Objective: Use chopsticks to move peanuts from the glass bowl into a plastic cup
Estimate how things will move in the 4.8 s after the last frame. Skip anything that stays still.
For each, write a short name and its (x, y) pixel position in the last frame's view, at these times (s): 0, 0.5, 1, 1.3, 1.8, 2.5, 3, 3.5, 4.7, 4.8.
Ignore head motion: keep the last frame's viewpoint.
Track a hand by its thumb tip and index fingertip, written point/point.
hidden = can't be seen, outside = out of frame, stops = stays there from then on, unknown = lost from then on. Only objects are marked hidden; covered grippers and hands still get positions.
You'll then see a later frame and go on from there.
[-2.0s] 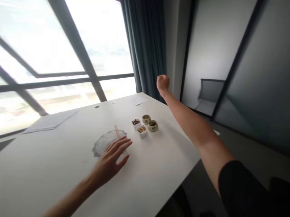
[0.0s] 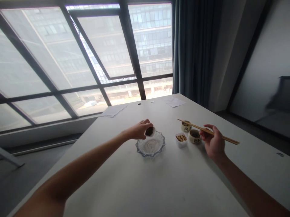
wooden chopsticks: (208, 131) (209, 132) (213, 130) (209, 131) (215, 150) (214, 159) (190, 138) (211, 130) (215, 134) (214, 134)
clear plastic cup: (150, 131) (149, 131) (150, 130) (152, 133) (148, 131) (158, 124) (169, 121) (174, 127) stops
clear plastic cup: (181, 140) (181, 140) (181, 140) (181, 140) (181, 140) (181, 140) (181, 140) (181, 140) (147, 134) (147, 138)
dark seed: hidden hidden (184, 153) (184, 153) (184, 153) (181, 153) (160, 134) hidden hidden hidden
left hand: (151, 134)/(153, 127) (148, 134)/(155, 132) (146, 132)/(156, 130) (147, 133)/(157, 136) (145, 135)/(151, 126) (158, 130)/(158, 120) (170, 120)/(169, 118) (174, 127)/(173, 125) (147, 138)/(152, 130) (144, 140)/(152, 134)
right hand: (213, 126)/(206, 127) (214, 126)/(205, 128) (217, 125)/(208, 127) (214, 123)/(204, 128) (208, 144)/(203, 147) (211, 150)/(204, 157) (189, 131)/(184, 136) (215, 123)/(206, 128) (216, 126)/(207, 129) (216, 126)/(206, 129)

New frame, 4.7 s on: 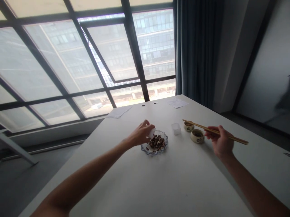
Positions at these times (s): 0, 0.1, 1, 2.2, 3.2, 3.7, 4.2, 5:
wooden chopsticks: (216, 132) (215, 132) (215, 129) (213, 122) (223, 127) (222, 128) (188, 139) (167, 133)
clear plastic cup: (150, 133) (151, 136) (182, 141) (185, 140) stops
green ceramic teacup: (197, 136) (197, 136) (197, 136) (201, 131) (153, 128) (152, 130) (155, 132) (153, 131)
left hand: (151, 137)/(155, 130) (148, 138)/(156, 133) (183, 144)/(179, 138) (202, 135)/(196, 127) (151, 135)/(160, 132) (150, 133)/(157, 127) (154, 136)/(160, 127) (151, 135)/(157, 126)
right hand: (218, 125)/(209, 128) (217, 125)/(208, 128) (220, 124)/(211, 127) (232, 118)/(216, 122) (233, 121)/(222, 125) (230, 122)/(220, 126) (186, 132)/(179, 137) (160, 129)/(164, 138)

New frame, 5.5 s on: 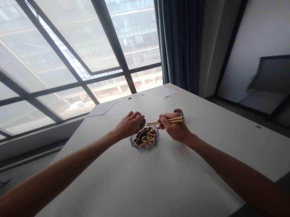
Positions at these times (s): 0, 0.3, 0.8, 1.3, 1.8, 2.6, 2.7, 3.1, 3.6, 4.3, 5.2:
wooden chopsticks: (165, 122) (207, 103) (220, 107) (217, 107) (218, 108) (215, 111) stops
green ceramic teacup: (141, 124) (162, 111) (185, 122) (183, 123) stops
green ceramic teacup: (179, 113) (179, 113) (179, 113) (178, 113) (167, 100) (139, 126) (139, 126) (149, 111) (174, 110) (174, 116) (174, 116)
left hand: (139, 128)/(145, 118) (165, 115)/(163, 106) (187, 121)/(184, 119) (180, 113)/(180, 109) (169, 104)/(169, 100) (135, 129)/(146, 129) (136, 127)/(145, 126) (153, 116)/(150, 106) (176, 108)/(173, 106) (170, 114)/(169, 111) (177, 114)/(177, 112)
right hand: (159, 114)/(159, 124) (207, 94)/(200, 101) (224, 99)/(215, 103) (221, 100)/(212, 104) (221, 101)/(213, 104) (216, 104)/(208, 107) stops

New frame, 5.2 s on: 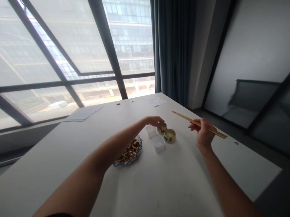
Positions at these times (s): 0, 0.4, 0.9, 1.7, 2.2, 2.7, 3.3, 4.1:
left hand: (165, 126)/(165, 124) (173, 134)/(174, 130) (173, 137)/(172, 132) (159, 142)/(156, 137) (173, 137)/(173, 129) (168, 131)/(166, 126) (151, 128)/(150, 124) (151, 130)/(150, 125)

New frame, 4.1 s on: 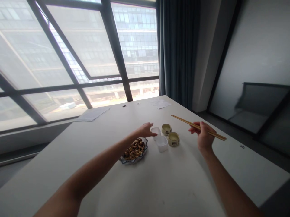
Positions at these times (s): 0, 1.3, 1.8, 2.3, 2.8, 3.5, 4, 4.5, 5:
wooden chopsticks: (199, 127) (179, 134) (167, 151) (166, 155) (165, 153) (157, 147) (179, 134) (177, 135) (158, 149)
peanut: hidden hidden hidden hidden hidden (138, 147) (150, 131) (153, 143) (153, 143)
left hand: (156, 130)/(155, 126) (147, 133)/(143, 136) (134, 205)/(123, 211) (127, 197)/(122, 210) (125, 199)/(120, 210) (126, 199)/(122, 208) unknown
right hand: (201, 122)/(194, 124) (180, 130)/(178, 132) (169, 145)/(163, 146) (168, 149)/(162, 151) (165, 149)/(161, 149) (154, 143)/(153, 147) (178, 126)/(175, 131) (174, 129)/(172, 134) (155, 143)/(154, 149)

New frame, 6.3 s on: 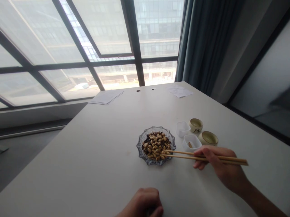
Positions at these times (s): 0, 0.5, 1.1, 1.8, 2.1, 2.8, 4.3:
wooden chopsticks: (205, 157) (208, 155) (205, 156) (224, 142) (235, 137) (198, 152) (204, 150)
peanut: hidden hidden (165, 153) (177, 141) (193, 138) (190, 143) hidden
right hand: (202, 147)/(194, 154) (203, 144)/(196, 151) (197, 147)/(193, 152) (221, 130)/(215, 136) (243, 125)/(237, 130) (191, 142)/(188, 150) (200, 141)/(193, 145)

